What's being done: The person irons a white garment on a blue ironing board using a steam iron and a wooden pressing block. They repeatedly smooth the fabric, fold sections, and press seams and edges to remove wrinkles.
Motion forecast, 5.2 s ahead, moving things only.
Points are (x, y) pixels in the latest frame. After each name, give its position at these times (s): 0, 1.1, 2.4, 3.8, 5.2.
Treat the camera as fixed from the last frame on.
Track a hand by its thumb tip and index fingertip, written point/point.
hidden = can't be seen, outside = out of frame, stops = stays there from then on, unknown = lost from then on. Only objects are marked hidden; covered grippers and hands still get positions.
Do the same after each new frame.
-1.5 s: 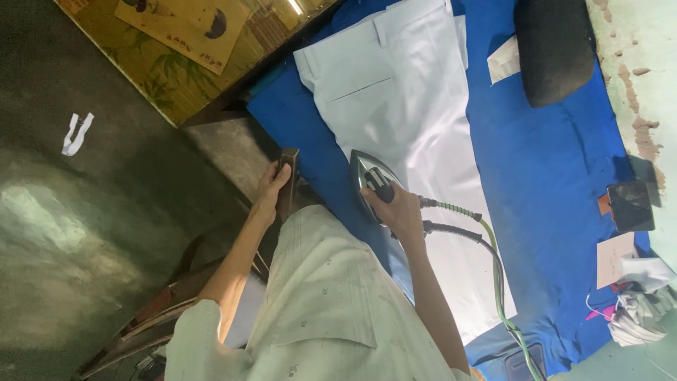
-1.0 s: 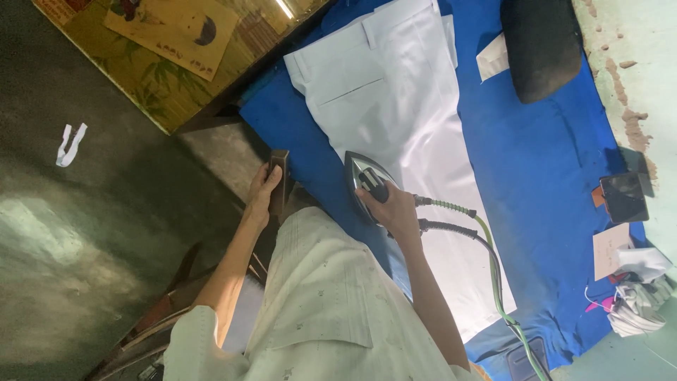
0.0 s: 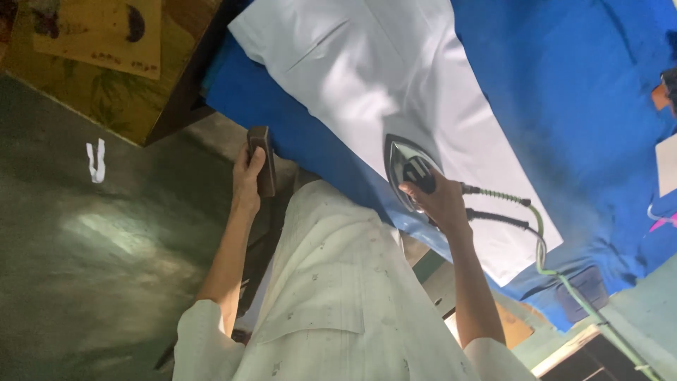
steam iron: (413, 176) (482, 219) (471, 214) (499, 253) (530, 294)
wooden pressing block: (261, 160) (382, 138) (414, 156) (444, 199) (492, 241)
left hand: (263, 144)/(258, 135) (392, 158)/(404, 130) (426, 177)/(423, 143) (449, 214)/(463, 197) (499, 260)/(510, 238)
right hand: (391, 190)/(421, 192) (464, 234)/(482, 237) (442, 234)/(451, 229) (473, 273)/(478, 262) (513, 318)/(511, 308)

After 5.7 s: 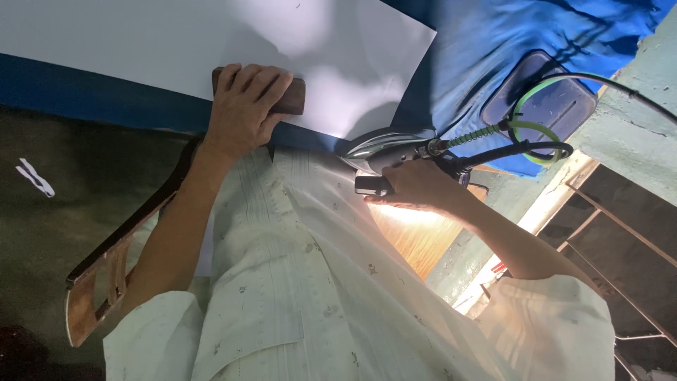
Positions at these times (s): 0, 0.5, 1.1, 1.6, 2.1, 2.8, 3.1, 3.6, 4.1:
steam iron: (400, 161) (451, 182) (213, 66) outside (205, 63) (388, 120) (423, 131) (443, 89) outside
wooden pressing block: (259, 91) (347, 132) (57, 90) outside (71, 24) (204, 49) (285, 74) (317, 70) (203, 10)
left hand: (282, 113)/(289, 77) (372, 158)/(380, 137) (102, 104)/(45, 57) outside (119, 49)/outside (242, 78)/(224, 28) (308, 114)/(315, 68) (339, 106)/(355, 67) (251, 29)/outside
right hand: (366, 202)/(398, 193) (437, 185)/(456, 198) (181, 112)/(239, 96) outside (128, 93)/(194, 93) (349, 141)/(376, 144) (401, 142)/(418, 152) (421, 134)/(446, 111) (297, 29)/(340, 33)

